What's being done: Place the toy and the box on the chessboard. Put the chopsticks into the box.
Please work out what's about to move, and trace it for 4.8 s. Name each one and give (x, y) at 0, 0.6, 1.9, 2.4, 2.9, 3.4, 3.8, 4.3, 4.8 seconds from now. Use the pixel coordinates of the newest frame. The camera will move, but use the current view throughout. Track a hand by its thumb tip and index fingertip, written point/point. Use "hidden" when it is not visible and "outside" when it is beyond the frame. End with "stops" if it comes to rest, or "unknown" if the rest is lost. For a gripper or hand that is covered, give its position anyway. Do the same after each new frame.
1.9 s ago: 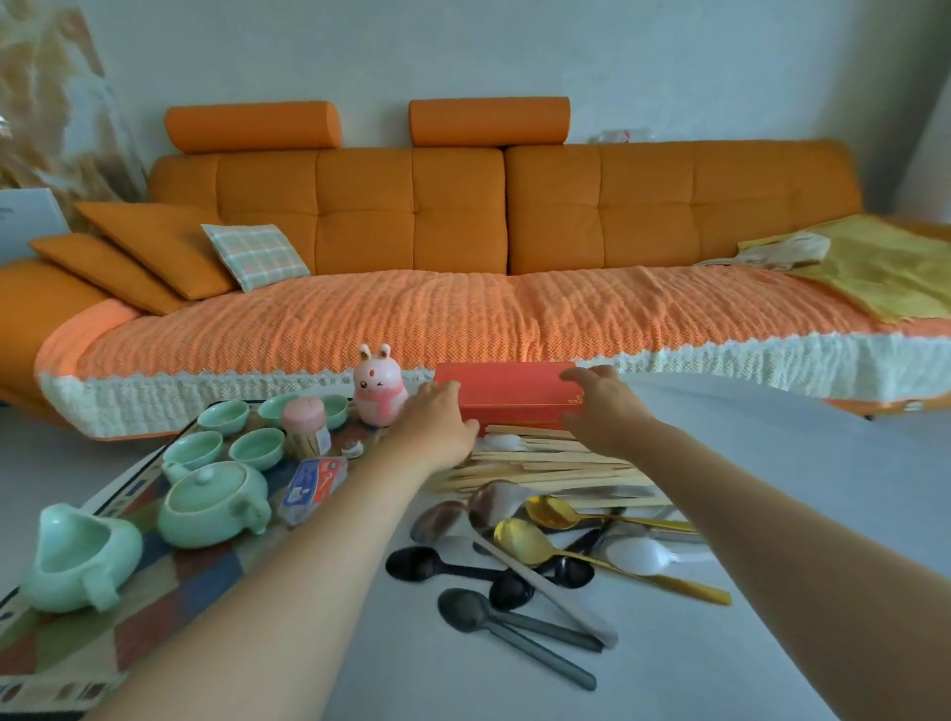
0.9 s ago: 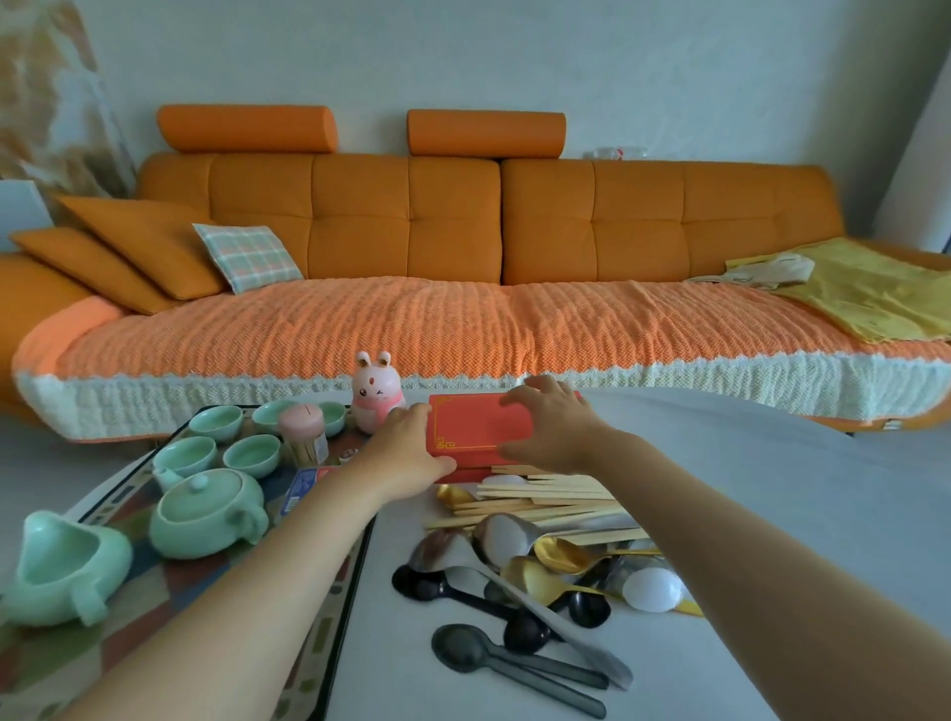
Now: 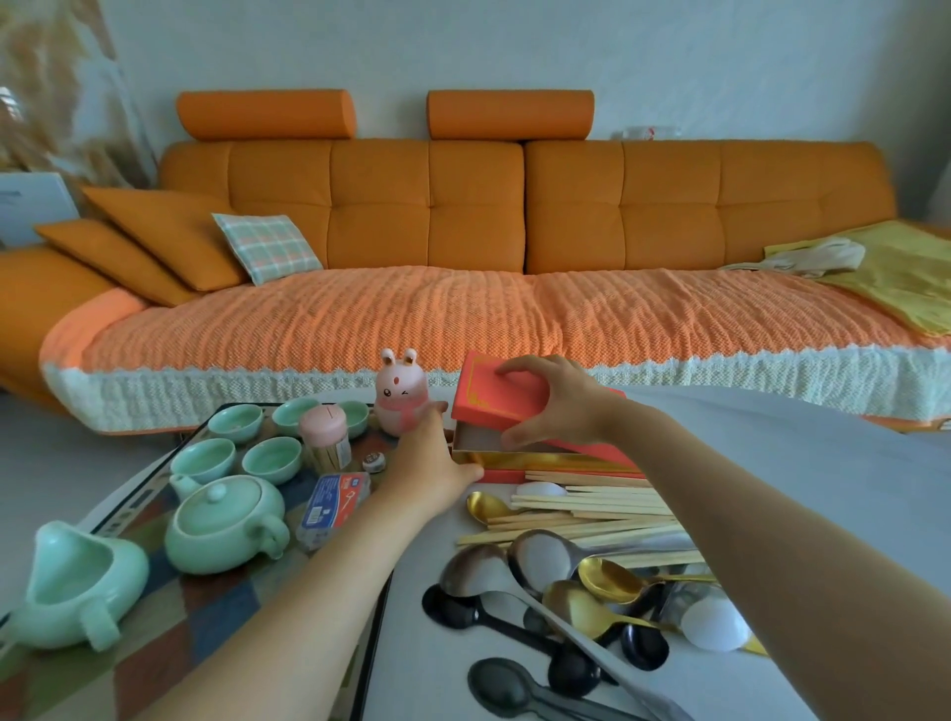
red box lid: (538, 407) (564, 408) (765, 438) (748, 446) stops
red box base with gold rim: (538, 455) (559, 448) stops
wooden chopstick: hidden hidden hidden hidden (644, 509) (619, 469) (567, 443) (561, 458) hidden
left hand: (483, 465)/(452, 404) (481, 423)/(494, 388) (579, 450)/(578, 425) (576, 482)/(583, 453) (618, 502)/(631, 494) (582, 466)/(608, 450) (491, 426)/(516, 426) (533, 481)/(536, 439) (541, 480)/(550, 452)
right hand: (501, 439)/(499, 370) (539, 439)/(513, 392) (671, 412)/(635, 383) (652, 462)/(602, 457) (672, 519)/(645, 501) (650, 467)/(631, 458) (645, 448)/(615, 442) (610, 439)/(584, 441) (630, 459)/(596, 454)

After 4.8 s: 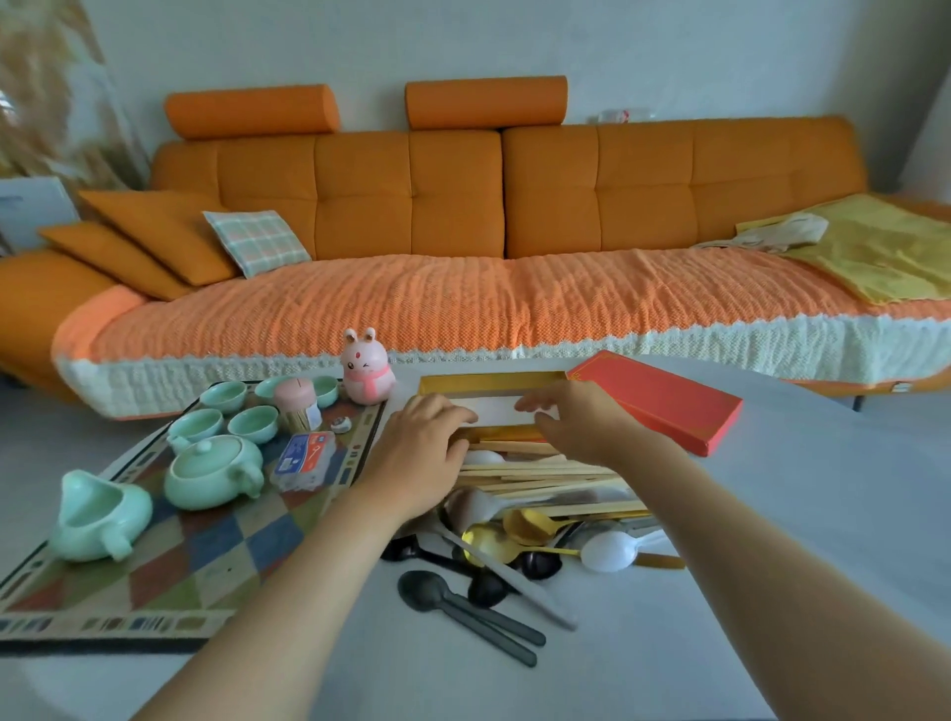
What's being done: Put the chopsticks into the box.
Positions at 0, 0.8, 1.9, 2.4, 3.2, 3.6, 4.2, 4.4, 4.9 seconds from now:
wooden chopstick: hidden hidden hidden (536, 460) (493, 414) hidden hidden hidden hidden
wooden chopstick: hidden hidden hidden hidden hidden hidden (527, 448) (523, 450) (491, 397)
left hand: (465, 429)/(476, 407) (498, 433)/(504, 437) (481, 415)/(481, 391) (521, 461)/(521, 459) (461, 419)/(466, 399) (471, 423)/(476, 398) (501, 441)/(519, 425) (499, 444)/(515, 428) (452, 393)/(463, 388)
right hand: (542, 410)/(518, 409) (550, 446)/(541, 443) (531, 413)/(517, 410) (581, 454)/(549, 457) (556, 400)/(531, 397) (531, 416)/(512, 415) (552, 442)/(534, 435) (551, 445)/(532, 443) (535, 390)/(520, 393)

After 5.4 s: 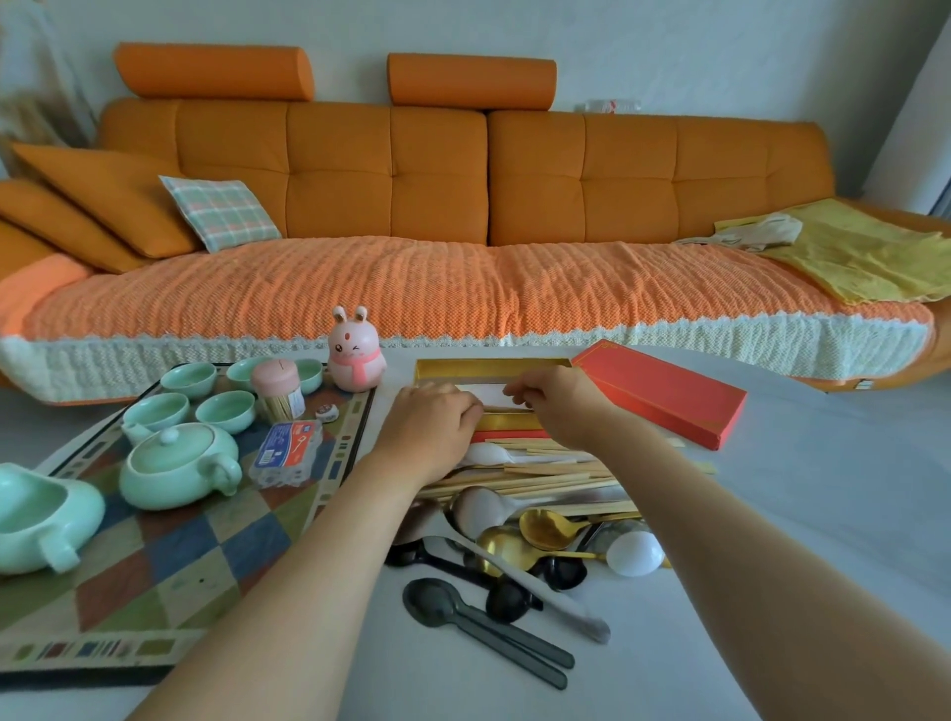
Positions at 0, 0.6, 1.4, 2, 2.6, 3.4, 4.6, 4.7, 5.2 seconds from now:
wooden chopstick: hidden (558, 464) (497, 388) (499, 409) hidden hidden hidden hidden hidden
wooden chopstick: hidden hidden hidden hidden (510, 470) (500, 416) hidden hidden hidden
wooden chopstick: hidden hidden hidden hidden hidden hidden hidden (512, 456) (495, 426)
left hand: (475, 400)/(481, 409) (559, 468)/(549, 463) (448, 384)/(455, 381) (482, 414)/(478, 396) (481, 461)/(494, 461) (479, 425)/(477, 411) (482, 432)/(489, 435) (494, 453)/(504, 449) (455, 427)/(467, 422)
right hand: (537, 387)/(510, 390) (595, 456)/(562, 464) (561, 385)/(540, 383) (545, 401)/(520, 405) (529, 468)/(524, 465) (540, 401)/(528, 413) (541, 431)/(518, 440) (537, 450)/(516, 453) (546, 418)/(524, 420)

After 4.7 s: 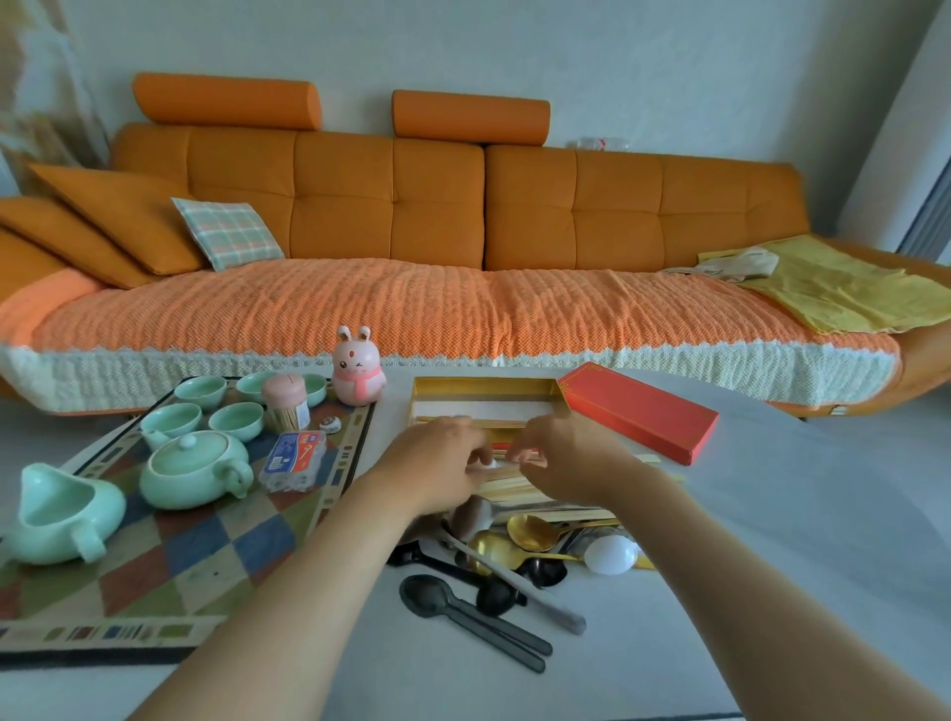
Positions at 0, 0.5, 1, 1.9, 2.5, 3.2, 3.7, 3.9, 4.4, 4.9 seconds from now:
wooden chopstick: (501, 465) (486, 438) (493, 418) hidden hidden hidden hidden hidden hidden hidden
wooden chopstick: hidden hidden hidden hidden (495, 484) (491, 411) (485, 419) hidden hidden hidden
left hand: (485, 462)/(494, 459) (450, 438)/(461, 434) (462, 438)/(461, 401) (479, 433)/(479, 422) (477, 479)/(479, 480) (456, 413)/(465, 393) (473, 415)/(472, 421) (481, 417)/(488, 415) (499, 453)/(505, 456) (490, 458)/(506, 442)
right hand: (524, 460)/(505, 463) (533, 431)/(513, 433) (548, 402)/(521, 404) (529, 435)/(509, 435) (511, 474)/(508, 470) (543, 398)/(521, 398) (512, 426)/(508, 445) (531, 418)/(510, 417) (562, 456)/(526, 451) (537, 469)/(510, 463)

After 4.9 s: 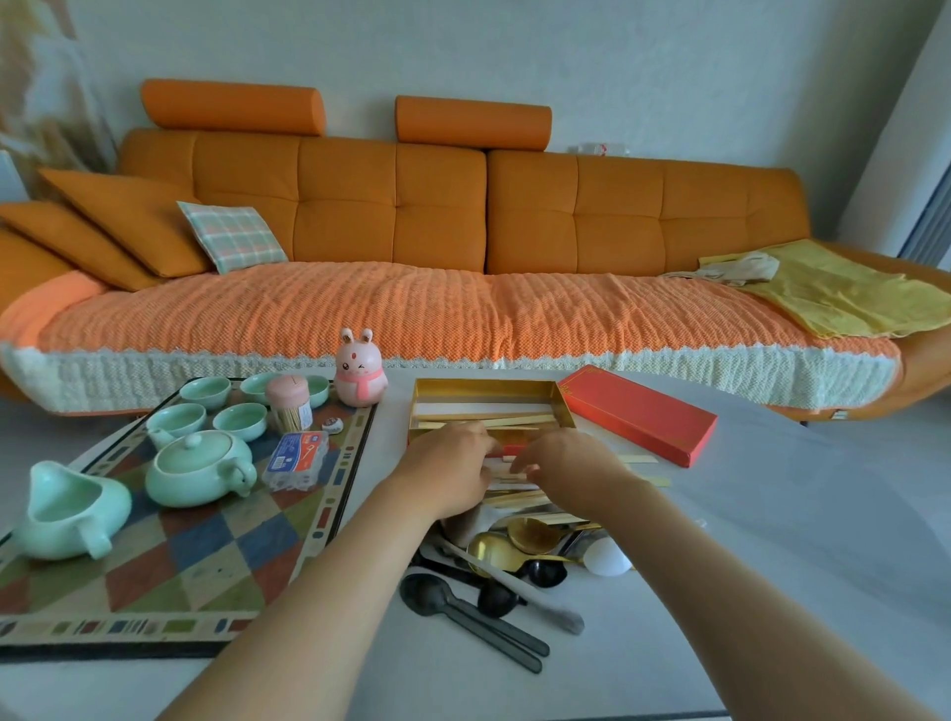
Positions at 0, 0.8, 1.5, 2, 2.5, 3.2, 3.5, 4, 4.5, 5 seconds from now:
wooden chopstick: (505, 476) (503, 445) (490, 416) hidden hidden hidden hidden hidden hidden hidden
wooden chopstick: hidden hidden hidden hidden (523, 472) (486, 405) (493, 415) hidden hidden hidden
left hand: (489, 459)/(505, 443) (479, 435)/(487, 437) (472, 427)/(468, 418) (486, 425)/(487, 411) (519, 460)/(524, 452) (440, 403)/(446, 385) (472, 428)/(472, 420) (489, 443)/(487, 419) (519, 447)/(527, 448) (523, 459)/(532, 451)
right hand: (536, 470)/(509, 464) (515, 454)/(514, 446) (540, 407)/(517, 404) (523, 423)/(505, 422) (535, 469)/(531, 463) (555, 407)/(533, 404) (538, 407)/(518, 407) (518, 431)/(505, 422) (578, 448)/(550, 449) (562, 466)/(552, 466)

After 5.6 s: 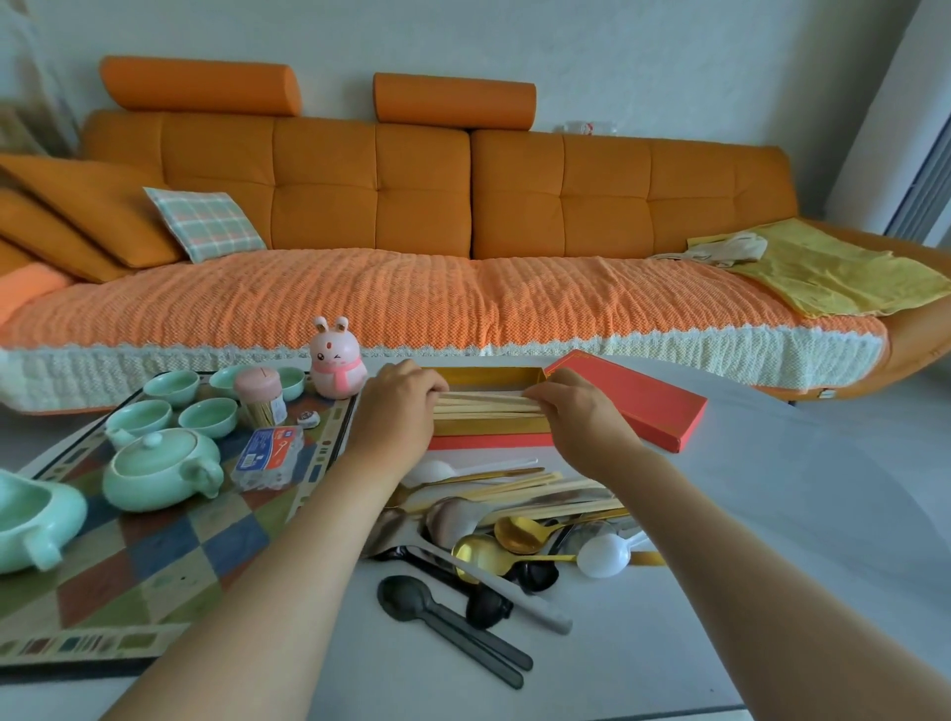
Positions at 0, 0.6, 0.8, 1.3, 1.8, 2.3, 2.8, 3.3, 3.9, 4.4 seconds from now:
wooden chopstick: hidden hidden hidden hidden (504, 443) (477, 403) hidden hidden hidden hidden
wooden chopstick: hidden hidden hidden hidden hidden hidden hidden hidden (508, 484) (475, 399)
left hand: (431, 389)/(442, 386) (461, 425)/(461, 400) (474, 432)/(469, 400) (493, 448)/(494, 450) (487, 448)/(489, 448) (435, 408)/(440, 378) (461, 426)/(461, 405) (489, 452)/(487, 455) (486, 477)/(490, 472) (420, 392)/(427, 396)
right hand: (546, 399)/(528, 391) (517, 397)/(500, 396) (506, 419)/(492, 423) (529, 461)/(512, 469) (536, 428)/(528, 433) (545, 395)/(520, 388) (505, 423)/(482, 417) (531, 468)/(522, 476) (532, 459)/(531, 466) (536, 399)/(514, 396)

